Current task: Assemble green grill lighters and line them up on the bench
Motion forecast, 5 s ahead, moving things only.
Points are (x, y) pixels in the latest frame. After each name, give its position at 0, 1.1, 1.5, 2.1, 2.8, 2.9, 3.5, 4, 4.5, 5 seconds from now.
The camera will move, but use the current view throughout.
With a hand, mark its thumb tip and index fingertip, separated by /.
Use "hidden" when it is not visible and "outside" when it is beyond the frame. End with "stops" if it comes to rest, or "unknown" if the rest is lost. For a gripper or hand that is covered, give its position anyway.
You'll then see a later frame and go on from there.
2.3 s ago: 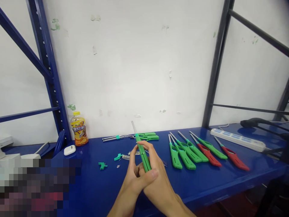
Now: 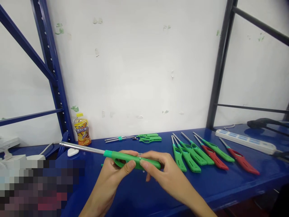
green grill lighter: (124, 159) (131, 157) (134, 157) (153, 180) (148, 191) (149, 190) (142, 185) (140, 187) stops
small red-handled screwdriver: (167, 165) (167, 165) (167, 165) (167, 165) (157, 161) (158, 160) (160, 160) (160, 159) (158, 151) (157, 151)
left hand: (136, 157)/(134, 154) (141, 164)/(137, 151) (141, 167)/(142, 161) (148, 185)/(159, 167) (136, 189)/(151, 185) (137, 189)/(149, 187) (133, 191)/(140, 184) (129, 190)/(135, 188) (121, 165)/(122, 162) (123, 165)/(124, 169)
right hand: (140, 162)/(137, 164) (144, 157)/(146, 171) (147, 156)/(152, 170) (163, 165)/(180, 176) (161, 162)/(164, 161) (161, 162)/(165, 163) (163, 159)/(167, 163) (164, 157)/(168, 163) (162, 150)/(165, 156) (162, 150)/(164, 156)

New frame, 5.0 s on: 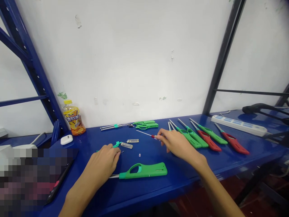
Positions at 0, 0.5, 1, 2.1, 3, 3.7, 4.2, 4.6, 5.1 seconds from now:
small red-handled screwdriver: (153, 136) (153, 137) (154, 135) (168, 127) (163, 132) (165, 132) (165, 134) (164, 140) (162, 148)
tiny screw: (123, 152) (124, 155) (126, 158) (132, 142) (141, 144) (146, 148) (150, 152) (155, 157) (162, 163)
left hand: (118, 152)/(119, 155) (118, 155)/(121, 159) (122, 155)/(125, 156) (127, 143)/(134, 141) (137, 145)/(142, 143) (142, 150)/(148, 148) (148, 151)/(147, 146) (153, 157)/(152, 156) (161, 164)/(163, 153)
right hand: (157, 136)/(159, 141) (157, 136)/(159, 141) (158, 135)/(161, 140) (179, 121)/(179, 119) (173, 127)/(172, 124) (173, 123)/(172, 121) (171, 126)/(171, 118) (165, 132)/(163, 130) (159, 142)/(155, 140)

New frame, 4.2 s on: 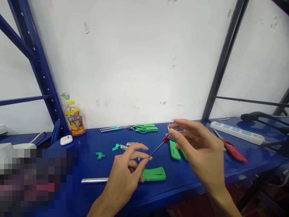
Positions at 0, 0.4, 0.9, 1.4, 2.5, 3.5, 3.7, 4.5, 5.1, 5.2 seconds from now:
green grill lighter: (145, 175) (145, 175) (145, 175) (145, 175) (135, 177) (123, 174) (123, 173) (121, 174) stops
small red-handled screwdriver: (166, 140) (164, 145) (162, 153) (166, 153) (160, 151) (156, 147) (158, 147) (156, 151) stops
tiny screw: (149, 157) (154, 162) (161, 168) (164, 168) hidden hidden hidden hidden hidden hidden
left hand: (148, 156)/(147, 151) (152, 162)/(151, 161) (160, 169)/(163, 158) (161, 168)/(165, 158) (158, 179)/(164, 170) (149, 170)/(153, 164) stops
right hand: (171, 132)/(172, 125) (166, 137)/(164, 136) (159, 147)/(156, 144) (162, 146)/(159, 146) (153, 153)/(151, 142) (151, 134)/(151, 139) (151, 132)/(155, 141) (154, 139)/(150, 142) (153, 142)/(156, 142) (154, 142)/(157, 142)

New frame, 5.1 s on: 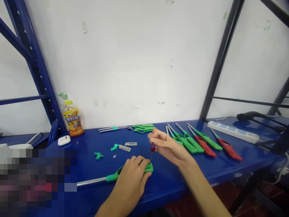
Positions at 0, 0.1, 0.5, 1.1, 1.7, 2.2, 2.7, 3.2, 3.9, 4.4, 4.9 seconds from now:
right hand: (152, 141)/(154, 141) (152, 142)/(156, 141) (149, 138)/(157, 138) (150, 141)/(144, 139) (150, 144)/(138, 135) (153, 147)/(141, 139) (142, 142)/(147, 146) (148, 142)/(142, 149) (148, 138)/(154, 144) (150, 138)/(157, 144) (155, 133)/(149, 144)

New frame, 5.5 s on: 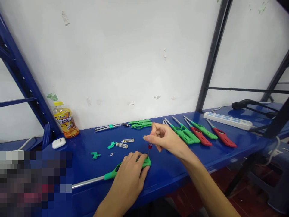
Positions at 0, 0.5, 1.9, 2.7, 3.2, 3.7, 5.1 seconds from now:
green grill lighter: (116, 171) (116, 172) (116, 172) (116, 173) (123, 162) (146, 143) (133, 141)
small red-handled screwdriver: (150, 146) (148, 145) (148, 136) (141, 147) stops
left hand: (146, 164)/(149, 158) (146, 165)/(149, 159) (146, 166)/(147, 160) (144, 166)/(145, 160) (147, 166)/(156, 163) unknown
right hand: (143, 140)/(153, 139) (145, 134)/(151, 138) (151, 131)/(152, 135) (145, 155)/(146, 157) (144, 137)/(148, 155) (142, 136)/(144, 144) (132, 154)/(138, 149)

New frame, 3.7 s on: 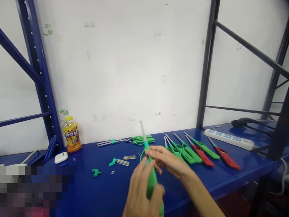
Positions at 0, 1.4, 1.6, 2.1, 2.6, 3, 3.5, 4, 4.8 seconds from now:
green grill lighter: (149, 160) (136, 158) (133, 158) (140, 164) (147, 160) (144, 155) (149, 153) (166, 155) (163, 157)
right hand: (146, 152)/(147, 161) (136, 171)/(141, 166) (137, 170)/(138, 163) (141, 153)/(139, 152) (146, 145)/(150, 152) (142, 155)/(143, 160) (147, 150)/(148, 152) (164, 146)/(165, 147) (154, 146)/(155, 143)

